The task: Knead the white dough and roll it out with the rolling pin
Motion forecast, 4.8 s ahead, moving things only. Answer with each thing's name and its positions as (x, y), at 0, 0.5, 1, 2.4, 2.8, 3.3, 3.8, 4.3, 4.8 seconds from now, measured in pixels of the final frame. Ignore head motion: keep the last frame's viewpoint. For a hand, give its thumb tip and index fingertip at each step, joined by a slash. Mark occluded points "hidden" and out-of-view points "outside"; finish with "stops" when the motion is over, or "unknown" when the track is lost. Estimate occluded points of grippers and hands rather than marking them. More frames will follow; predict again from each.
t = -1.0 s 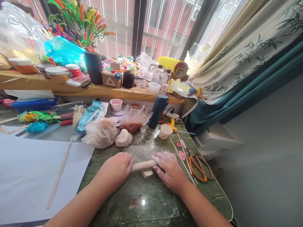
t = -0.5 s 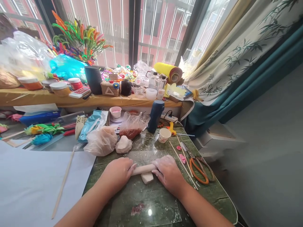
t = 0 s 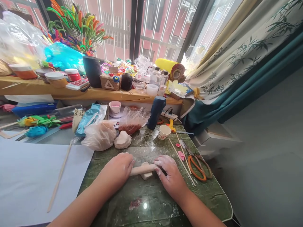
wooden rolling pin: (143, 169) (141, 166) (146, 169) (147, 178) (145, 176) (146, 171) (144, 166) (145, 177) (144, 166)
left hand: (133, 162)/(130, 170) (133, 157)/(129, 163) (138, 177)/(134, 176) (140, 183)/(132, 183) (140, 172)/(135, 169) (141, 178)/(132, 175) (143, 173)/(140, 157) (139, 211)/(144, 171) (142, 177)/(141, 156)
right hand: (157, 169)/(153, 164) (154, 160)/(149, 150) (161, 173)/(154, 165) (161, 184)/(153, 173) (152, 197)/(150, 166) (160, 172)/(151, 163) (152, 180)/(152, 157) (153, 217)/(157, 178) (149, 177)/(149, 154)

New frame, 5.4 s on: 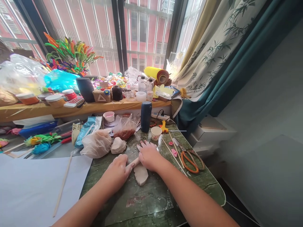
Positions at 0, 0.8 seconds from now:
wooden rolling pin: (134, 163) (142, 179)
left hand: (132, 164)/(129, 168) (140, 215)/(144, 180)
right hand: (139, 155)/(138, 145) (157, 184)/(150, 172)

